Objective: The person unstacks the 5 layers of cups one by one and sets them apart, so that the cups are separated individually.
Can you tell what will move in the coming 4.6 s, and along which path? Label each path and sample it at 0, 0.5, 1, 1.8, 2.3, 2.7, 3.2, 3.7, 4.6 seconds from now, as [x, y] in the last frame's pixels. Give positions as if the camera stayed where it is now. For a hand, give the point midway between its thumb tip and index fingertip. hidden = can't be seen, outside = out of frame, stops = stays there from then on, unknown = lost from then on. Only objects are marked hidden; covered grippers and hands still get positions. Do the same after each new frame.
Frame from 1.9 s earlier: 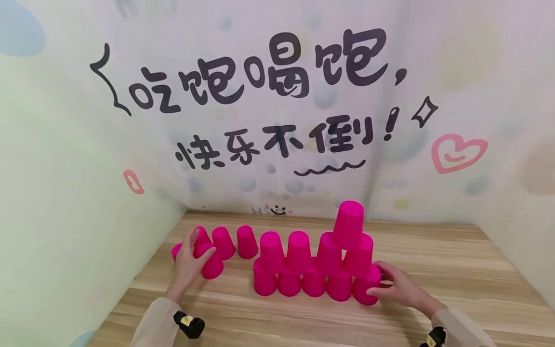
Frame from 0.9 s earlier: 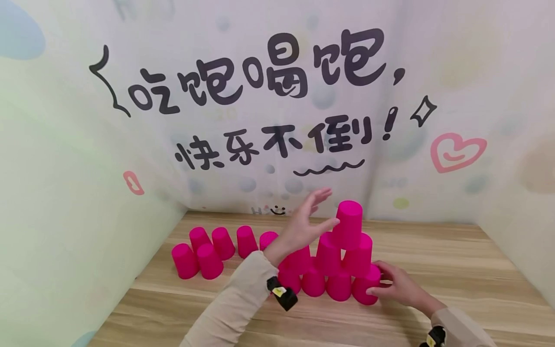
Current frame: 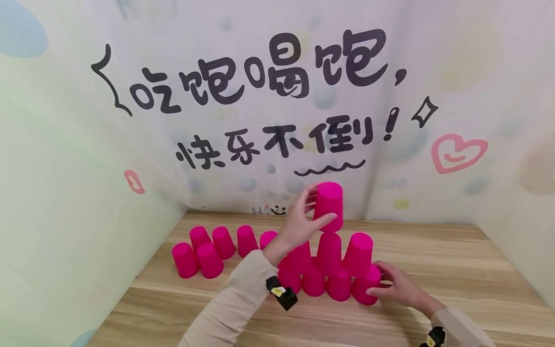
pink plastic cup: [329, 206] [254, 198] [230, 233] [236, 260] stops
pink plastic cup: [269, 240] [269, 240] [269, 240] [269, 240] [269, 240] [269, 240] [271, 251] [209, 237] [166, 287]
left hand: [327, 199] [251, 191] [229, 226] [233, 254] [234, 240] [256, 232] [269, 242] [209, 230] [160, 276]

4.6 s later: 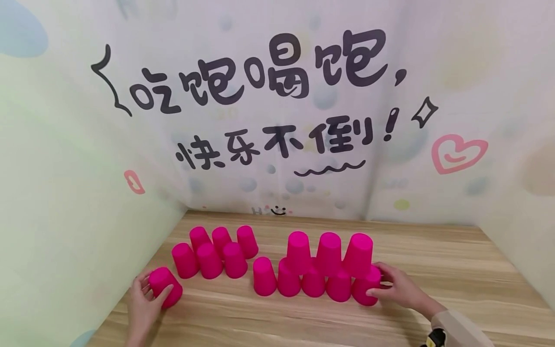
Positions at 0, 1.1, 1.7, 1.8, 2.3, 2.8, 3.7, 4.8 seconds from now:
pink plastic cup: [298, 252] [298, 252] [298, 252] [298, 252] [298, 252] [271, 238] [192, 273] [193, 284]
left hand: [159, 277] [187, 232] [289, 235] [295, 238] [298, 241] [268, 226] [190, 258] [188, 272]

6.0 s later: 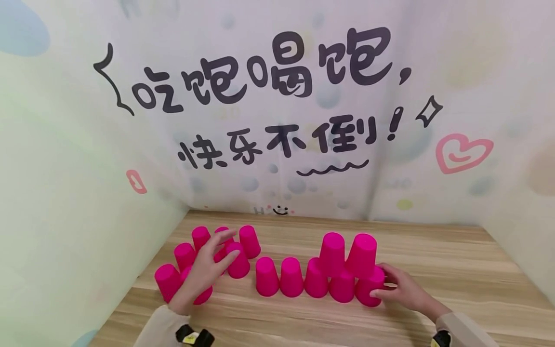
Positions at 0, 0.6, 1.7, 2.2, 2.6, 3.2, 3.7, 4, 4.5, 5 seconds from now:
pink plastic cup: [332, 254] [332, 254] [332, 250] [311, 242] [269, 241] [220, 266] [223, 282] stops
left hand: [238, 242] [324, 237] [336, 243] [312, 233] [270, 232] [223, 255] [225, 270] [223, 270] [220, 262] [256, 240]

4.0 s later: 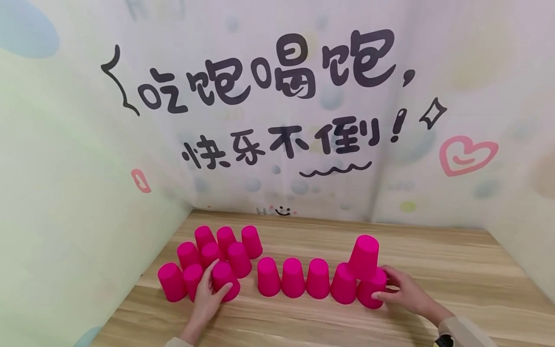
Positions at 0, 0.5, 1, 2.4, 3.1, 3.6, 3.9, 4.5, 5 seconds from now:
pink plastic cup: [363, 256] [363, 256] [363, 256] [366, 255] [355, 247] [306, 228] [280, 224] [271, 240] [272, 244]
left hand: [225, 269] [223, 262] [259, 240] [368, 250] [359, 241] [309, 222] [282, 218] [271, 236] [274, 238]

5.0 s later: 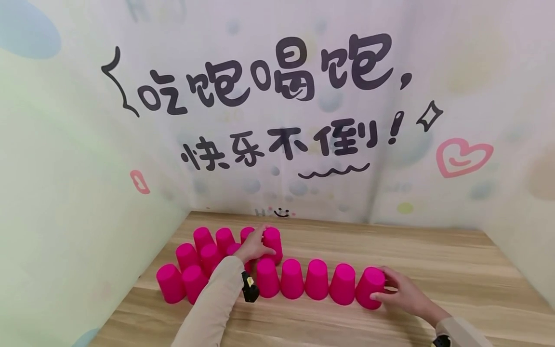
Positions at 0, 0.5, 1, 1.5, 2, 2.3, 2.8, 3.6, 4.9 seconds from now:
pink plastic cup: [267, 279] [267, 279] [267, 279] [267, 279] [267, 279] [268, 278] [265, 271] [264, 264] [262, 260]
left hand: [273, 239] [273, 240] [271, 237] [270, 225] [270, 246] [270, 263] [267, 261] [264, 253] [294, 265]

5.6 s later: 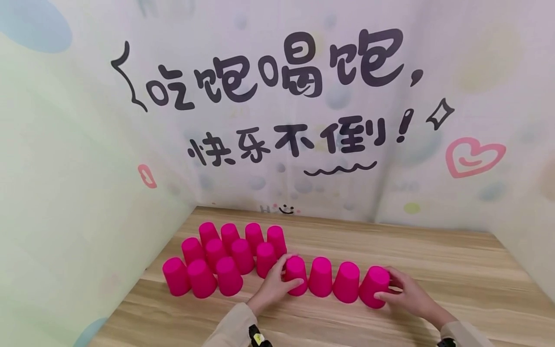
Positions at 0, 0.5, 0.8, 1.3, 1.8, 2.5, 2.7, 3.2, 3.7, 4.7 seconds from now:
pink plastic cup: [296, 276] [283, 279] [269, 283] [258, 282] stops
pink plastic cup: [321, 277] [321, 277] [321, 277] [321, 277] [321, 277] [321, 277] [321, 277] [321, 276] [309, 256] [299, 244]
left hand: [299, 266] [288, 270] [273, 273] [261, 271] [254, 270] [284, 239] [309, 245] [325, 264] [310, 246] [298, 236]

